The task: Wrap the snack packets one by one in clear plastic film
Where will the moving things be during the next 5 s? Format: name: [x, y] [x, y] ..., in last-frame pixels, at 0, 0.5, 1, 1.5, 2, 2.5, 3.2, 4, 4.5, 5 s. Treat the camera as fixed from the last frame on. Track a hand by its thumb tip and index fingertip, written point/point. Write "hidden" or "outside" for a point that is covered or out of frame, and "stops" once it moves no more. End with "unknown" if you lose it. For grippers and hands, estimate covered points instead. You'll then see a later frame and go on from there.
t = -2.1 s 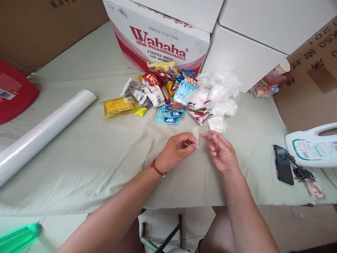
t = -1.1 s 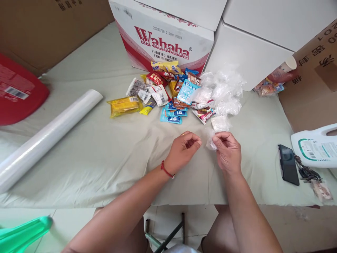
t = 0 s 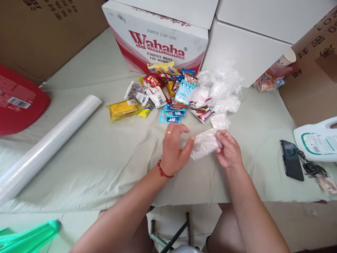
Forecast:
clear plastic film sheet: [204, 144] [204, 135] [193, 133] [195, 133] [202, 138] [201, 151] [193, 146] [215, 136] [197, 143] [197, 139]
left hand: [194, 138]/[190, 134] [198, 142]/[201, 147] [192, 134]/[191, 137] [194, 137]/[190, 139] [192, 147]/[192, 146] [199, 135]/[193, 145] [184, 127]/[180, 137] [186, 127]/[187, 138] [187, 145]/[181, 136] [178, 137]/[169, 137]
right hand: [216, 133]/[218, 135] [221, 130]/[219, 132] [191, 150]/[192, 147] [207, 137]/[207, 139] [215, 135]/[214, 125] [207, 138]/[204, 139] [204, 142]/[209, 128] [220, 134]/[218, 140] [209, 138]/[208, 141] [222, 139]/[224, 139]

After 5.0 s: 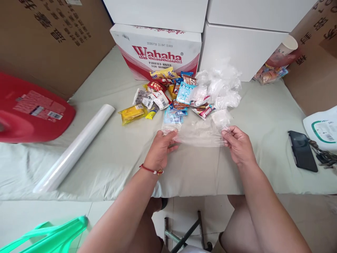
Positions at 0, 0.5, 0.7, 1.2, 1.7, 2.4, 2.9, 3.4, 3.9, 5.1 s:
clear plastic film sheet: [197, 134] [197, 164] [203, 162] [200, 165] [211, 167] [207, 164] [193, 153] [189, 143] [195, 142] [192, 153]
left hand: [179, 132]/[172, 134] [178, 142]/[173, 136] [189, 149]/[185, 143] [185, 144]/[182, 135] [207, 144]/[200, 142] [203, 142]/[200, 141] [175, 133]/[170, 136] [157, 135]/[154, 136] [161, 137]/[157, 138] [175, 152]/[190, 143]
right hand: [221, 132]/[224, 133] [231, 164]/[229, 167] [220, 136]/[215, 141] [213, 142]/[212, 146] [203, 140]/[201, 141] [201, 141]/[199, 141] [207, 142]/[207, 143] [222, 136]/[222, 137] [225, 134]/[229, 119] [199, 159]/[196, 144]

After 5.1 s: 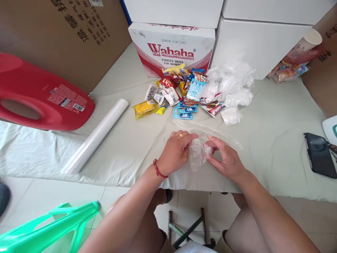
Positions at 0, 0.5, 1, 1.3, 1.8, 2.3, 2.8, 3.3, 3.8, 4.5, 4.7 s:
clear plastic film sheet: [201, 148] [203, 146] [202, 151] [209, 154] [210, 157] [205, 160] [215, 150] [208, 157] [203, 157] [196, 158] [197, 159]
left hand: [184, 146]/[199, 138] [177, 144]/[192, 144] [168, 156]/[172, 163] [182, 155]/[174, 162] [176, 162]/[179, 161] [181, 152]/[190, 154] [180, 144]/[182, 135] [180, 140]/[181, 140] [173, 135]/[171, 124] [192, 141]/[192, 129] [193, 141]/[191, 129]
right hand: [207, 154]/[206, 138] [225, 149]/[221, 152] [235, 161]/[235, 166] [246, 170]/[239, 166] [184, 160]/[181, 156] [177, 182]/[172, 168] [198, 178]/[195, 173] [180, 201]/[173, 180] [176, 213]/[173, 195] [199, 162]/[195, 147] [212, 151]/[209, 142]

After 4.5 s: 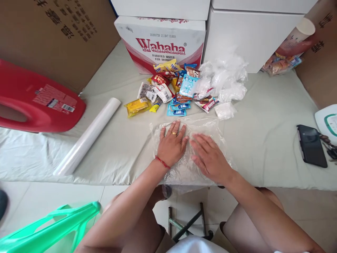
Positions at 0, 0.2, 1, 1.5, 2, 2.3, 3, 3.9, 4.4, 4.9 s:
brown snack packet with black stripe: [184, 99] [184, 99] [184, 99] [184, 99] [184, 99] [180, 97] [184, 100] [190, 107] [183, 142] [186, 145]
left hand: [186, 137]/[186, 126] [186, 137]/[185, 125] [175, 131]/[173, 120] [175, 132]/[172, 121] [177, 132]/[175, 121] [177, 132]/[175, 120] [175, 133]/[175, 122] [174, 131]/[176, 121] stops
right hand: [193, 158]/[189, 144] [205, 146]/[203, 138] [214, 132]/[212, 124] [220, 126]/[217, 124] [192, 95]/[191, 95] [181, 99]/[177, 92] [187, 103]/[180, 95] [190, 104]/[185, 107] [184, 149]/[180, 134] [184, 134]/[183, 126]

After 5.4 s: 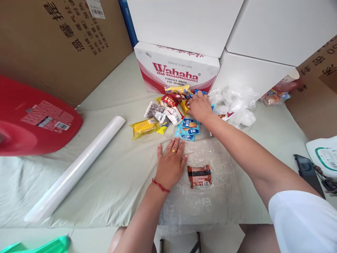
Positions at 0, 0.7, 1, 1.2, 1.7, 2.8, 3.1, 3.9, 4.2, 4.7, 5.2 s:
clear plastic film sheet: [200, 186] [200, 186] [196, 188] [195, 190] [194, 186] [194, 190] [198, 190] [203, 182] [199, 198] [196, 193] [192, 191]
brown snack packet with black stripe: [200, 176] [200, 176] [200, 176] [200, 176] [198, 182] [193, 177] [197, 180] [197, 178] hidden hidden hidden
brown and white snack packet: [189, 104] [192, 105] [203, 145] [202, 178] [196, 177] [192, 172] [197, 174] [197, 172] [194, 176] [196, 179] [192, 175]
left hand: [185, 155]/[184, 142] [184, 159]/[185, 145] [182, 156]/[183, 143] [182, 158]/[183, 145] [183, 159]/[183, 145] [171, 160]/[182, 145] [172, 151]/[178, 143] [193, 195]/[204, 180] [196, 197]/[206, 190] [181, 173]/[180, 147] [174, 173]/[175, 163]
right hand: [187, 107]/[190, 105] [191, 105]/[189, 109] [209, 138]/[210, 139] [211, 176]/[212, 176] [203, 192]/[195, 173] [196, 183]/[190, 164] [205, 159]/[203, 145] [198, 153]/[198, 154] [205, 184]/[192, 180] [201, 190]/[190, 184] [196, 183]/[187, 174]

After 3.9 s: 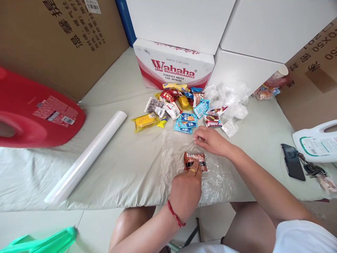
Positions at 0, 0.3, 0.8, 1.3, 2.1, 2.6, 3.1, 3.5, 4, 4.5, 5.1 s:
clear plastic film sheet: [200, 167] [197, 179] [195, 176] [191, 175] [190, 161] [187, 162] [186, 162] [187, 163] [184, 162] [181, 162] [181, 173]
brown and white snack packet: [195, 160] [192, 162] [194, 164] [190, 162] [189, 157] [186, 158] [184, 157] [181, 156] [180, 159] [178, 159] [176, 162]
left hand: [192, 178]/[202, 166] [194, 179]/[203, 174] [181, 160]/[179, 138] [175, 160]/[175, 152] [168, 171]/[183, 158] [169, 148]/[166, 158] [167, 158]/[161, 138] [153, 144]/[144, 133] [158, 156]/[167, 142] [150, 148]/[137, 133] [136, 164]/[141, 152]
right hand: [196, 143]/[195, 144] [202, 168]/[190, 165] [199, 173]/[189, 168] [194, 168]/[186, 161] [192, 162]/[189, 145] [186, 162]/[189, 153] [184, 165]/[186, 160] [182, 163]/[181, 157] [186, 165]/[182, 158] [188, 164]/[182, 160] [189, 167]/[180, 163]

